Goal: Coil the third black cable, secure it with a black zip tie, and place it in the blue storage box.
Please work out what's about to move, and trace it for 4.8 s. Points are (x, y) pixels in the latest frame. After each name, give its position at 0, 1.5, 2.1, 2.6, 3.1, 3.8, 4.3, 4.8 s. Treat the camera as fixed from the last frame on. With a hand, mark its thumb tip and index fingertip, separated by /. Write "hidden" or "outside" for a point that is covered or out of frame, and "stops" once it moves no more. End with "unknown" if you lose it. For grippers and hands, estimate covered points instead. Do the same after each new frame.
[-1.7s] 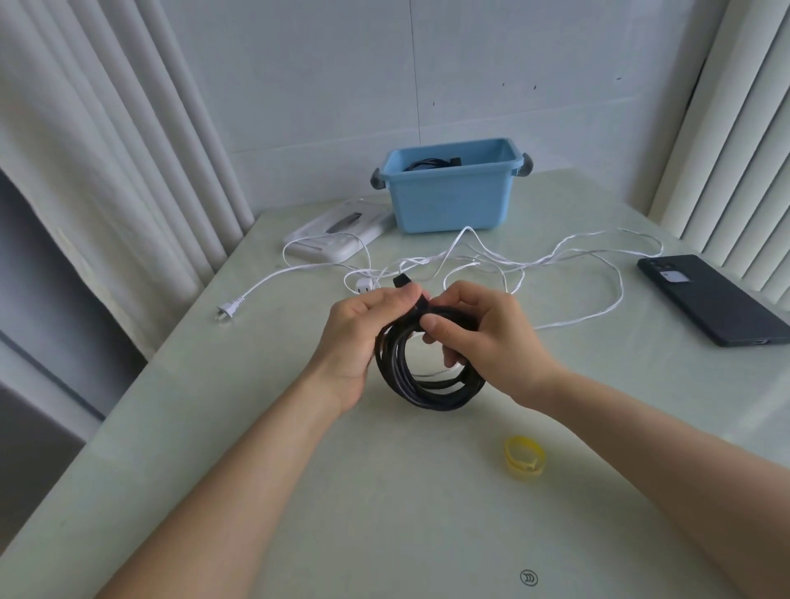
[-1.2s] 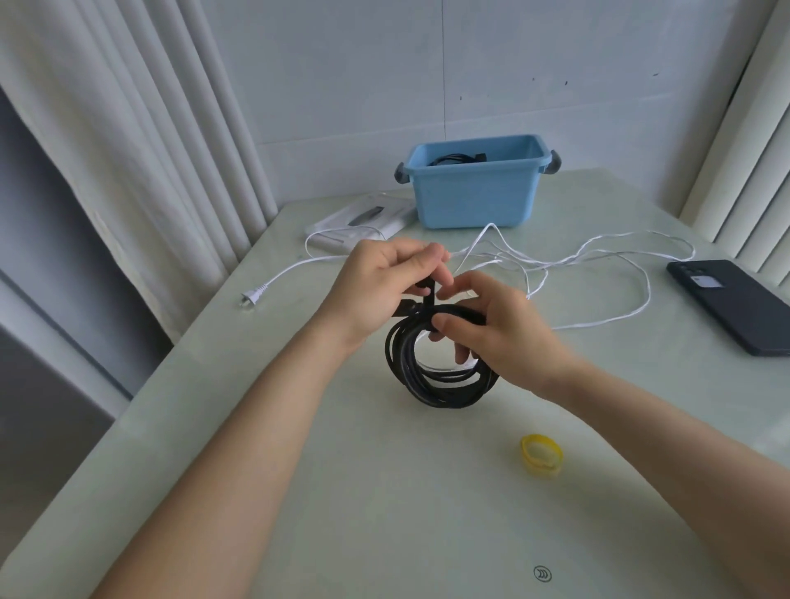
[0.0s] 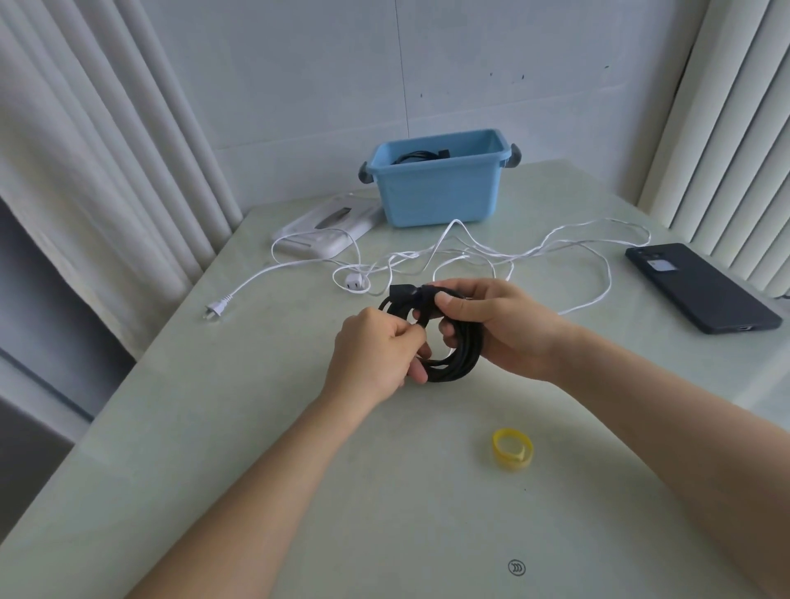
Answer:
coiled black cable: (434, 333) (432, 348) (427, 353) (429, 351) (434, 351) (436, 302) (464, 203) (491, 108)
left hand: (413, 333)/(428, 359) (427, 319)/(405, 299) (429, 326)/(401, 311) (428, 325)/(403, 312) (429, 326)/(409, 312) (416, 286)/(416, 301) (414, 170)/(419, 196) (394, 188)/(404, 169)
right hand: (434, 306)/(416, 303) (431, 330)/(414, 294) (426, 325)/(405, 304) (439, 329)/(417, 333) (422, 321)/(416, 313) (440, 309)/(432, 260) (463, 224)/(468, 167) (492, 138)/(503, 64)

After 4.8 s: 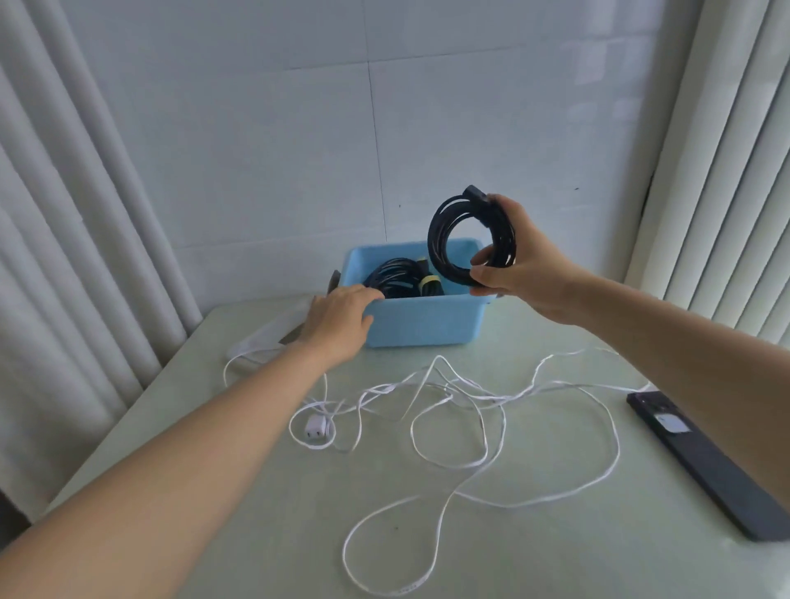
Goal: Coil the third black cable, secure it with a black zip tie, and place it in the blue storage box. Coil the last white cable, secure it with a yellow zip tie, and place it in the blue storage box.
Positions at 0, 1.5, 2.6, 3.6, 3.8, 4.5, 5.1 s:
coiled black cable: (472, 237) (404, 264) stops
white extension cable: (457, 408) (453, 420) (398, 423) (360, 462) (361, 458) (345, 465) (363, 468)
left hand: (368, 312)/(379, 290) (408, 407)/(413, 397) (303, 481)/(298, 456) (304, 501)/(307, 489) (302, 470)/(297, 450) (283, 480)/(286, 475) (242, 438)/(230, 418)
right hand: (475, 275)/(484, 204) (468, 386)/(458, 371) (438, 418)/(432, 362) (319, 413)/(323, 422) (314, 418)/(335, 419) (306, 399)/(316, 409) (319, 332)/(303, 335)

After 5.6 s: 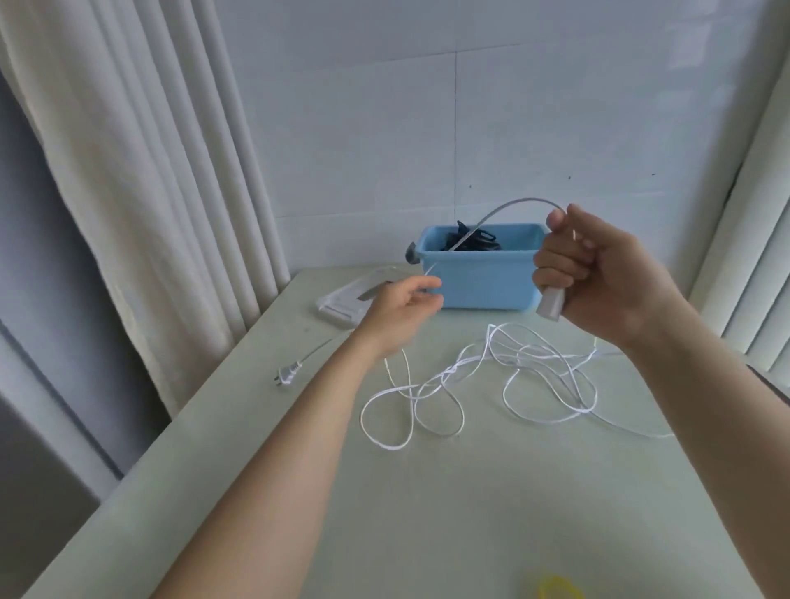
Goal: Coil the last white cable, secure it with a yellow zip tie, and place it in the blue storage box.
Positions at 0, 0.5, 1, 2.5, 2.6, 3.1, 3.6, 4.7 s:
white extension cable: (481, 364) (523, 356) (537, 360) (521, 361) (522, 357) (498, 339) (495, 354) (514, 367)
left hand: (443, 300)/(436, 282) (495, 329)/(481, 291) (519, 332)/(518, 341) (484, 343)/(471, 358) (478, 328)/(467, 351) (335, 290)/(351, 297) (392, 286)/(380, 261) (482, 299)/(481, 305)
right hand: (560, 211)/(556, 225) (629, 172)/(628, 191) (608, 232)/(608, 221) (626, 244)/(652, 262) (627, 250)/(650, 249) (675, 274)/(663, 264) (574, 253)/(556, 256) (570, 246)/(541, 275)

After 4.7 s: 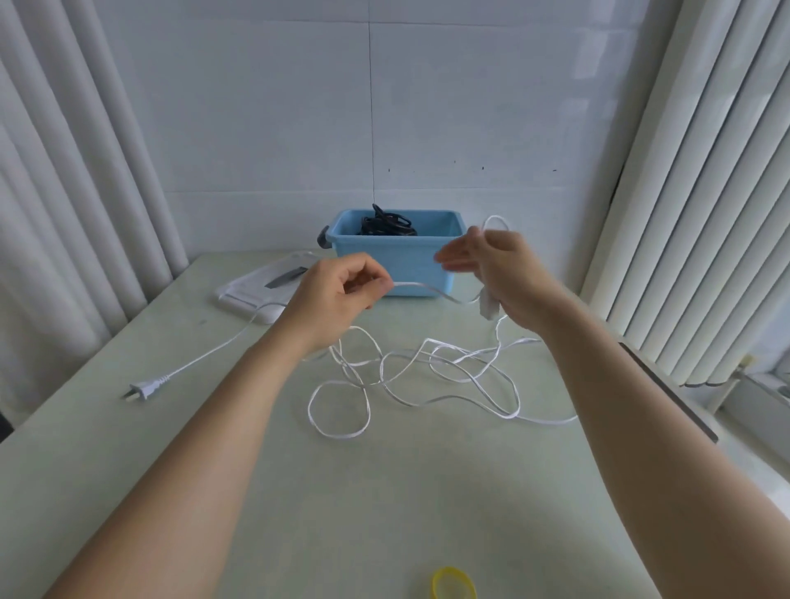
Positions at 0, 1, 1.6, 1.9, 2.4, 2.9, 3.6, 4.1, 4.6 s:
white extension cable: (420, 356) (398, 359) (436, 359) (438, 360) (401, 346) (438, 355) (435, 362) (398, 349) (430, 359)
left hand: (387, 285)/(386, 291) (385, 252)/(388, 284) (368, 314)/(365, 324) (396, 329)/(410, 331) (377, 268)/(374, 272) (374, 338)/(382, 334) (388, 305)/(384, 325) (341, 251)/(351, 260) (393, 358)/(399, 349)
right hand: (474, 231)/(447, 260) (423, 232)/(464, 267) (565, 223)/(570, 226) (509, 221)/(495, 220) (398, 265)/(402, 301) (507, 215)/(523, 240) (495, 255)/(484, 248) (408, 253)/(440, 296) (504, 218)/(511, 227)

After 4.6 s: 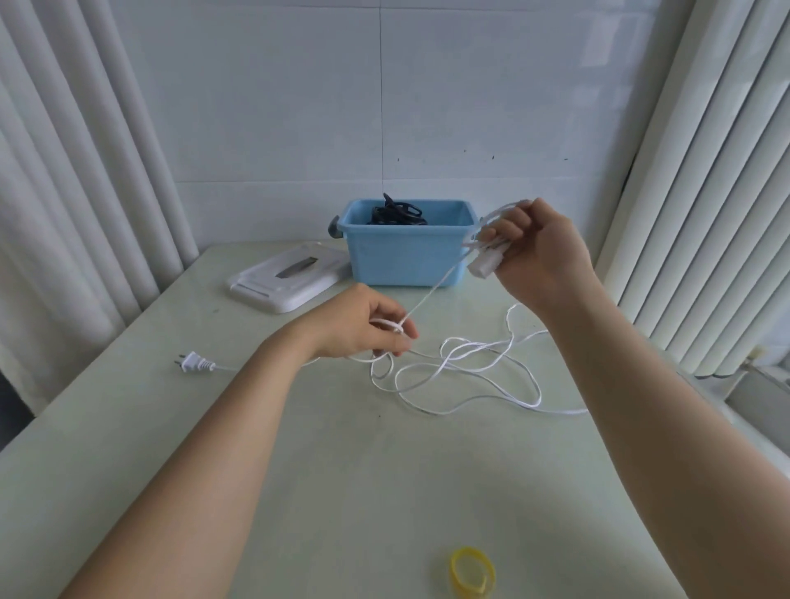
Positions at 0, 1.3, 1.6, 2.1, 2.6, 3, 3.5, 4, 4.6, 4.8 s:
white extension cable: (444, 346) (433, 333) (448, 346) (433, 339) (422, 327) (437, 351) (386, 346) (384, 343) (391, 344) (384, 327)
left hand: (408, 346)/(413, 337) (390, 286)/(393, 286) (409, 316)/(413, 315) (354, 227)/(371, 235) (370, 250)/(377, 264) (408, 310)/(403, 321) (364, 235)/(380, 248) (359, 249)/(373, 270) (406, 305)/(403, 316) (381, 260)/(375, 287)
right hand: (519, 206)/(527, 214) (507, 176)/(522, 212) (570, 204)/(560, 201) (426, 258)/(425, 290) (463, 187)/(491, 231) (563, 184)/(555, 199) (477, 274)/(469, 290) (424, 221)/(456, 266) (514, 238)/(503, 252) (456, 269)/(461, 304)

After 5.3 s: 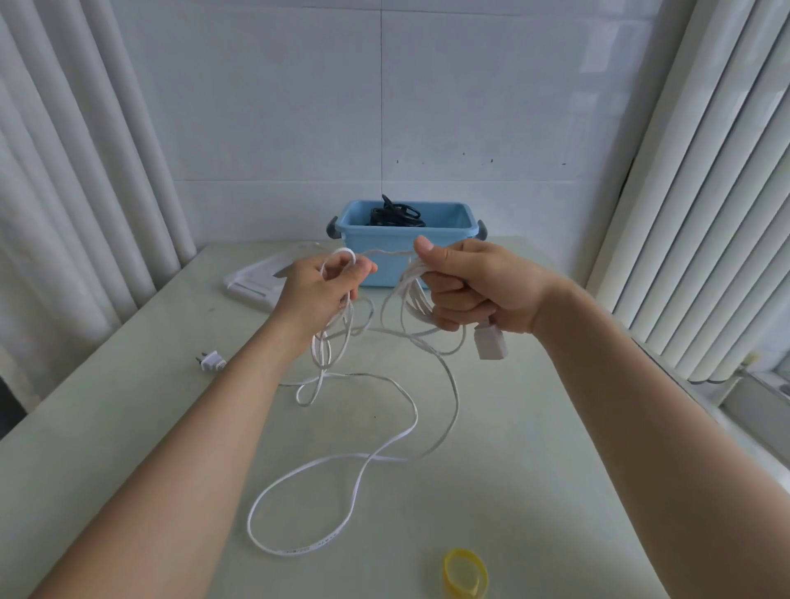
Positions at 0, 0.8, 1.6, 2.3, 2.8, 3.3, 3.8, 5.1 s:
white extension cable: (395, 331) (392, 336) (419, 308) (399, 291) (402, 302) (402, 320) (420, 309) (418, 308)
left hand: (368, 258)/(374, 278) (389, 328)/(397, 329) (417, 296)/(390, 265) (365, 276)/(369, 279) (376, 257)/(381, 271) (390, 289)/(383, 283) (303, 209)/(309, 228) (397, 294)/(418, 290)
right hand: (416, 243)/(467, 273) (482, 229)/(478, 246) (448, 230)/(470, 268) (474, 257)/(503, 284) (429, 267)/(443, 292) (386, 291)/(435, 307) (444, 293)/(455, 298) (442, 260)/(458, 272)

